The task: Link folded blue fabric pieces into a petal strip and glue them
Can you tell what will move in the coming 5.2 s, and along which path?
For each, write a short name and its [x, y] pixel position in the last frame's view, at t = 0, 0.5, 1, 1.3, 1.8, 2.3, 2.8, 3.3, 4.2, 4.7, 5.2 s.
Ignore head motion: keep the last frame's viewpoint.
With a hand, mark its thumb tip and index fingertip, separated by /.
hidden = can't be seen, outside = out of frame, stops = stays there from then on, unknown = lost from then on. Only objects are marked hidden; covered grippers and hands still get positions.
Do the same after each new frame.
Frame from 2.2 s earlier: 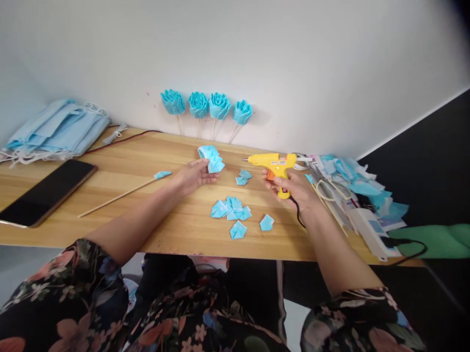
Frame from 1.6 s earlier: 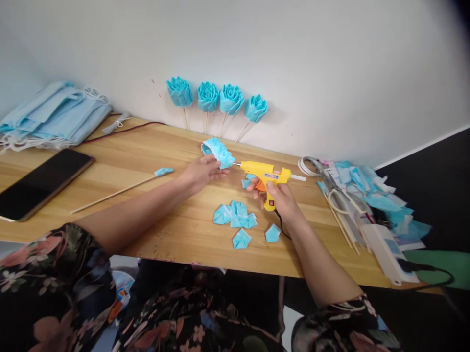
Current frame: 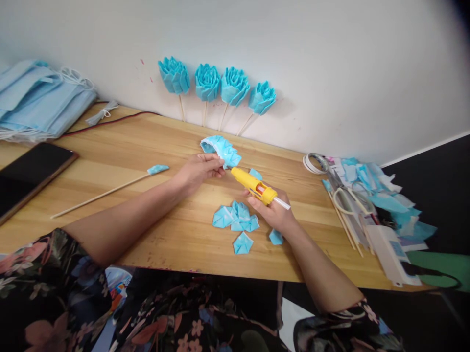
yellow hot glue gun: [255, 186] [257, 184] [258, 183] [263, 182] [260, 184] [258, 184] [257, 184] [261, 183] [258, 183] [278, 178] [303, 194]
right hand: [246, 197]/[246, 199] [248, 195]/[247, 198] [250, 194]/[248, 196] [253, 193]/[250, 193] [251, 195]/[251, 200] [249, 194]/[250, 199] [249, 194]/[248, 196] [253, 192]/[251, 191] [251, 192]/[255, 193] [273, 188]/[279, 186] [302, 197]/[299, 184]

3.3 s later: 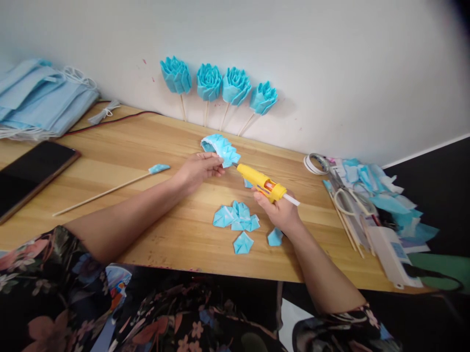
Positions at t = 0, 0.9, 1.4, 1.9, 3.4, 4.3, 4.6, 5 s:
blue fabric petal strip: [222, 148] [222, 148] [222, 149] [222, 146] [220, 144] [226, 148] [228, 153] [233, 155]
yellow hot glue gun: [262, 183] [259, 183] [279, 178] [304, 194] [307, 199] stops
folded blue fabric petal: [222, 216] [222, 216] [222, 216] [222, 216] [238, 179] [246, 172] [260, 170] [243, 176]
folded blue fabric petal: hidden hidden hidden hidden [234, 184] [229, 179] [216, 194] [216, 194]
left hand: [223, 160]/[222, 163] [224, 161]/[222, 164] [223, 159]/[219, 161] [223, 159]/[218, 160] [222, 153]/[217, 157] [228, 156]/[222, 161] [230, 162]/[222, 168] [234, 164]/[226, 172]
right hand: [253, 192]/[251, 191] [252, 192]/[256, 193] [273, 188]/[280, 186] [303, 197]/[300, 185] [249, 179]/[239, 172] [257, 175]/[250, 174] [263, 171]/[263, 168] [245, 178]/[253, 151]

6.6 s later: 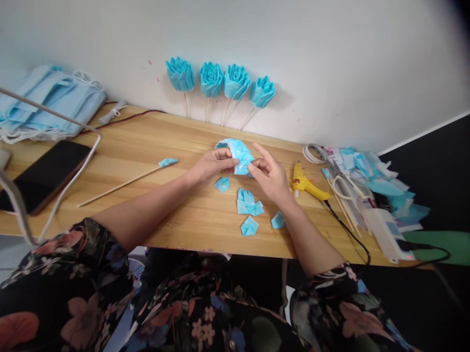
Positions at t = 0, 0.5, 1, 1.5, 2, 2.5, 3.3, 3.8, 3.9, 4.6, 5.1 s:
blue fabric petal strip: [239, 152] [241, 153] [241, 154] [240, 152] [245, 153] [240, 153] [233, 149] [239, 148] [240, 148] [257, 127] [254, 127]
left hand: [243, 162]/[234, 163] [246, 165]/[235, 166] [246, 165]/[234, 171] [247, 167]/[234, 169] [247, 164]/[237, 171] [233, 140]/[237, 138] [208, 137]/[210, 141] [217, 146]/[216, 139] [222, 154]/[222, 140] [242, 125]/[234, 136] [225, 120]/[230, 115]
right hand: [248, 166]/[251, 143] [244, 168]/[246, 170] [245, 169]/[249, 174] [247, 166]/[251, 174] [251, 165]/[254, 172] [249, 169]/[251, 174] [254, 150]/[254, 156] [264, 151]/[261, 155] [263, 150]/[261, 155] [281, 139]/[284, 146] [271, 143]/[270, 152]

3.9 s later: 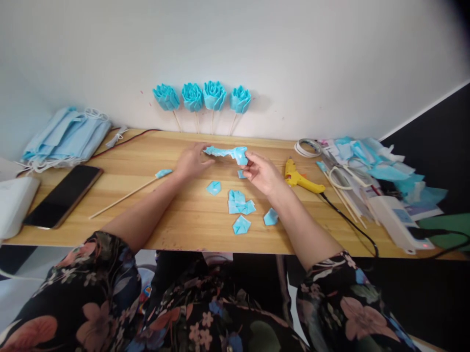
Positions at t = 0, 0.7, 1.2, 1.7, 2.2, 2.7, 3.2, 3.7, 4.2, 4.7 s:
blue fabric petal strip: [226, 153] [236, 132] [235, 132] [225, 154] [220, 157] stops
left hand: [212, 160]/[212, 147] [224, 132]/[218, 142] [210, 130]/[215, 124] [223, 155]/[223, 172] [223, 165]/[218, 170] [225, 168]/[218, 175] [223, 169]/[216, 174] [225, 168]/[218, 177] [221, 164]/[213, 173] [223, 159]/[217, 172]
right hand: [243, 152]/[245, 157] [261, 139]/[264, 145] [251, 145]/[253, 153] [235, 159]/[236, 165] [229, 162]/[229, 173] [221, 170]/[230, 175] [226, 162]/[230, 175] [224, 165]/[229, 173] [232, 161]/[229, 163] [228, 167]/[225, 165]

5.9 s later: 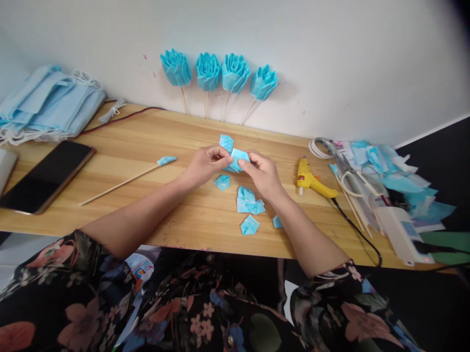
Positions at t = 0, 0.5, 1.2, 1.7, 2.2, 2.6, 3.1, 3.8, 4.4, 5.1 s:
blue fabric petal strip: [234, 157] [239, 155] [268, 145] [276, 134] [273, 135] [273, 135] [270, 134] [258, 135] [244, 146] [239, 159]
left hand: [235, 159]/[226, 164] [234, 149]/[231, 151] [232, 170]/[234, 137] [235, 166]/[239, 142] [233, 161]/[240, 154] [236, 161]/[233, 161] [236, 162]/[232, 160] [232, 151]/[233, 152] [232, 153]/[231, 156] [237, 155]/[239, 155]
right hand: [239, 159]/[240, 168] [246, 154]/[246, 156] [307, 115]/[280, 134] [330, 95]/[289, 110] [325, 95]/[295, 111] [323, 92]/[307, 108] [317, 87]/[305, 109] [296, 89]/[285, 112] [276, 101]/[269, 121] [270, 112]/[262, 129]

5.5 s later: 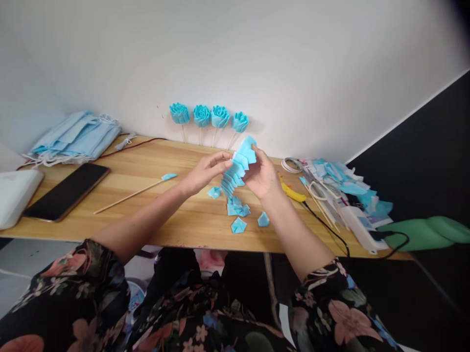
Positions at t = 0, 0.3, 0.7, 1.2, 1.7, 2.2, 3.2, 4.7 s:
blue fabric petal strip: [238, 167] [232, 172] [237, 175] [232, 175] [238, 151] [241, 147] [224, 163] [218, 169]
left hand: [234, 163]/[232, 168] [241, 157]/[236, 164] [248, 158]/[241, 159] [248, 157]/[237, 158] [225, 144]/[227, 162] [230, 161]/[228, 153] [223, 150]/[222, 145] [216, 169]/[208, 157]
right hand: [250, 141]/[245, 151] [257, 142]/[252, 151] [258, 149]/[255, 156] [251, 145]/[252, 150] [248, 129]/[248, 138] [252, 117]/[251, 130] [217, 175]/[215, 173] [228, 143]/[216, 155]

